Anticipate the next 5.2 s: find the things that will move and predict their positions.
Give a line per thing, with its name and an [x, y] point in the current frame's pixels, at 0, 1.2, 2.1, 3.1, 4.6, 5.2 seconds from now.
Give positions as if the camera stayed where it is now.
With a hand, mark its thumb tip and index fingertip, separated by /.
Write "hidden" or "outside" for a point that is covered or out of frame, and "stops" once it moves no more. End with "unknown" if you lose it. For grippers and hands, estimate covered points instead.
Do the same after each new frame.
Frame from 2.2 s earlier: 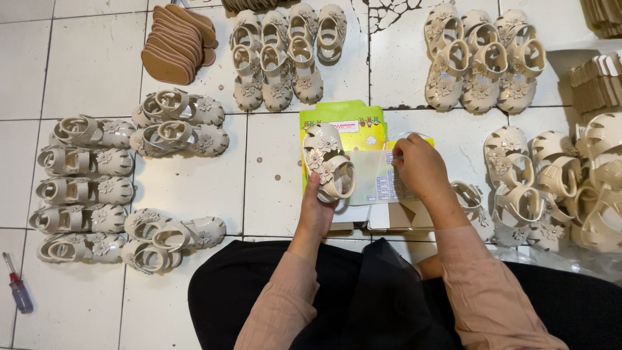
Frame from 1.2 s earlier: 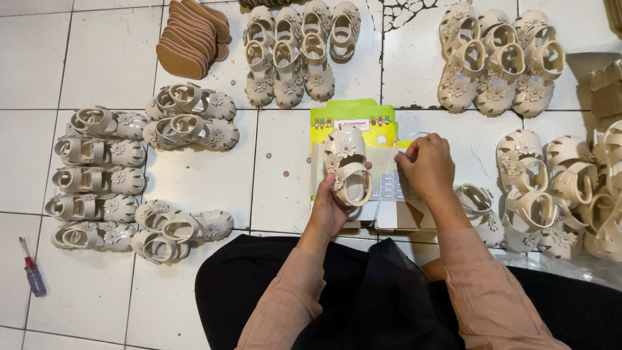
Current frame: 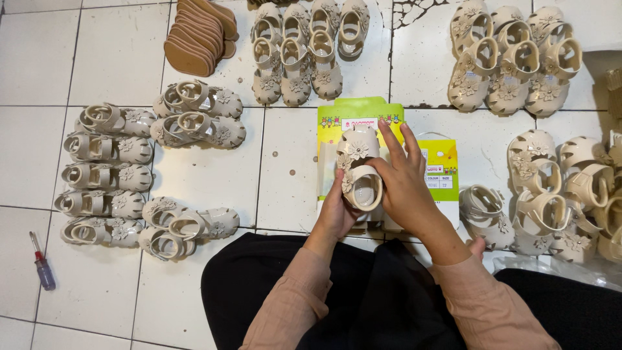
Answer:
cream flower sandal: [361, 169] [349, 167] [434, 20] [440, 38] stops
cream flower sandal: [487, 216] [487, 216] [487, 216] [487, 216] [346, 161] [344, 173]
left hand: [337, 169]/[364, 165] [326, 166]/[359, 165] [341, 162]/[366, 154] [343, 162]/[367, 154] [366, 191]/[314, 156] [318, 169]/[353, 159]
right hand: [379, 178]/[367, 168] [373, 186]/[355, 180] [435, 33]/[441, 34] [482, 77]/[486, 70] [435, 173]/[431, 161] [388, 201]/[386, 196]

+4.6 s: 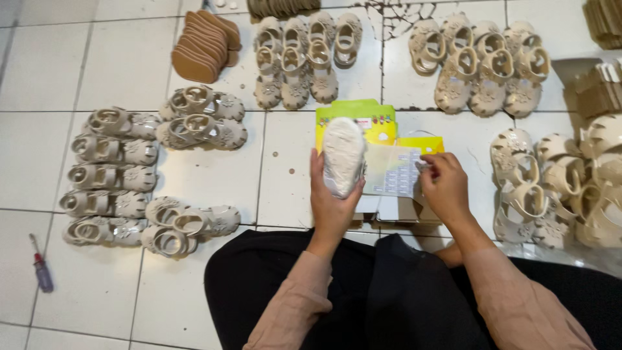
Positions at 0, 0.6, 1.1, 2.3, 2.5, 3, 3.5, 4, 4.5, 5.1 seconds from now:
cream flower sandal: [343, 157] [341, 171] [349, 171] [367, 182] [367, 183] [360, 179] [367, 170] [284, 187] [197, 250] [215, 240]
left hand: [363, 184]/[313, 152] [317, 166]/[349, 157] [324, 165]/[363, 160] [342, 173]/[372, 171] [342, 173]/[372, 171] [334, 169]/[377, 174] [340, 162]/[363, 156] [261, 185]/[273, 169] [195, 252]/[181, 244] [206, 243]/[188, 242]
right hand: [426, 169]/[422, 158] [383, 195]/[381, 191] [386, 200]/[384, 192] [384, 193]/[375, 183] [383, 191]/[374, 182] [393, 196]/[364, 182] [369, 189]/[359, 177] [311, 211]/[294, 198] [194, 248]/[184, 240] [224, 246]/[223, 239]

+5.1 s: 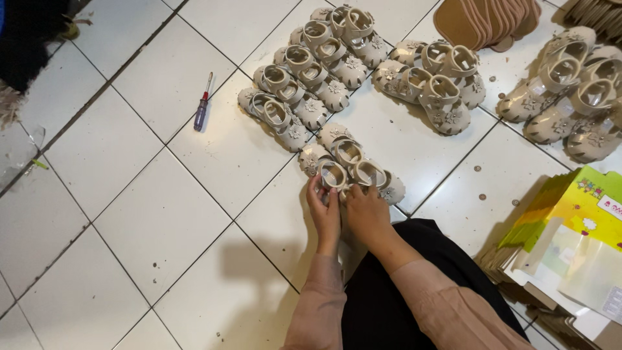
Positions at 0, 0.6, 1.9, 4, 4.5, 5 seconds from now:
cream flower sandal: [352, 197] [353, 191] [367, 204] stops
larger bunch of cream sandals: [294, 93] [294, 93] [299, 74] hidden hidden hidden
smaller bunch of cream sandals: [340, 45] [340, 45] [340, 45] [339, 42] [327, 48] [371, 15]
left hand: [334, 191]/[319, 176] [302, 169]/[289, 160] [303, 79]/[289, 48] [342, 76]/[333, 40] [347, 66]/[336, 47] [372, 66]/[376, 50]
right hand: [351, 207]/[352, 200] [348, 203]/[345, 192] [419, 240]/[418, 219] unknown

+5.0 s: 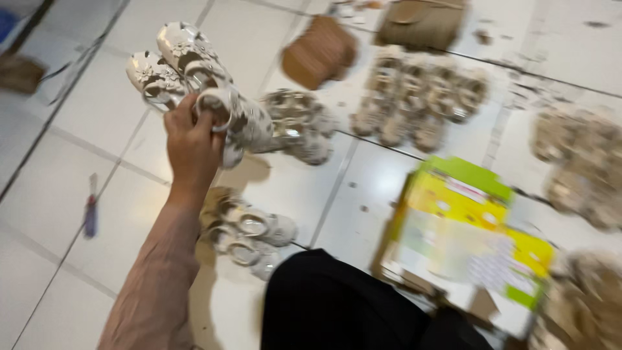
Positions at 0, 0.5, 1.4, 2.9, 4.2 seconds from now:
smaller bunch of cream sandals: [199, 94] outside [605, 317] [614, 329] [614, 329]
cream flower sandal: hidden hidden hidden [450, 243] [436, 229]
left hand: [220, 134]/[214, 121] [594, 340]/outside outside/[567, 316] [449, 273]/[429, 224] [435, 238]/[427, 218]

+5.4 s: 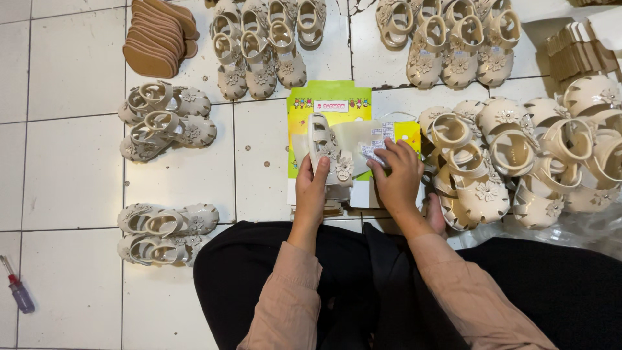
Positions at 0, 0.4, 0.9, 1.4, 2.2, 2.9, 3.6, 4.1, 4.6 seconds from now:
cream flower sandal: [329, 152] [330, 152] [329, 151] [327, 156] [332, 160] [344, 163] [341, 164] [334, 161] [336, 158]
left hand: [324, 158]/[326, 148] [325, 158]/[326, 147] [324, 158]/[325, 147] [318, 159]/[325, 147] [308, 156]/[343, 151] [316, 161]/[346, 159] [313, 160]/[343, 156] [306, 159]/[340, 159] [311, 155]/[339, 152]
right hand: [369, 164]/[376, 153] [371, 162]/[376, 154] [371, 160]/[376, 149] [377, 162]/[380, 158] [368, 163]/[375, 156] [369, 174]/[354, 166] [363, 175]/[348, 165] [366, 175]/[341, 165] [359, 179]/[345, 158]

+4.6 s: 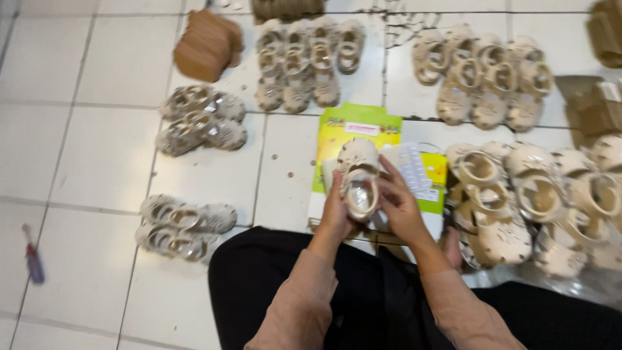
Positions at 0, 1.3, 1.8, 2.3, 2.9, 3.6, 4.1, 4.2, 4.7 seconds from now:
sheet of small label stickers: [392, 170] [392, 170] [392, 170] [371, 172] [374, 171] [378, 172] stops
cream flower sandal: [359, 179] [176, 260] [158, 270] stops
cream flower sandal: [535, 182] [535, 182] [535, 182] [531, 181] [484, 155] [337, 183] [342, 184] stops
left hand: [334, 173]/[361, 173] [179, 262]/[166, 263] [211, 221]/[183, 203] [346, 198]/[352, 189] [350, 197]/[357, 188] [309, 178]/[345, 169] [314, 179]/[346, 169] stops
right hand: [378, 202]/[368, 180] [382, 196]/[381, 178] [482, 188]/[480, 178] [520, 209]/[524, 197] [523, 176]/[496, 156] [400, 180]/[400, 169] [399, 182]/[400, 174] stops

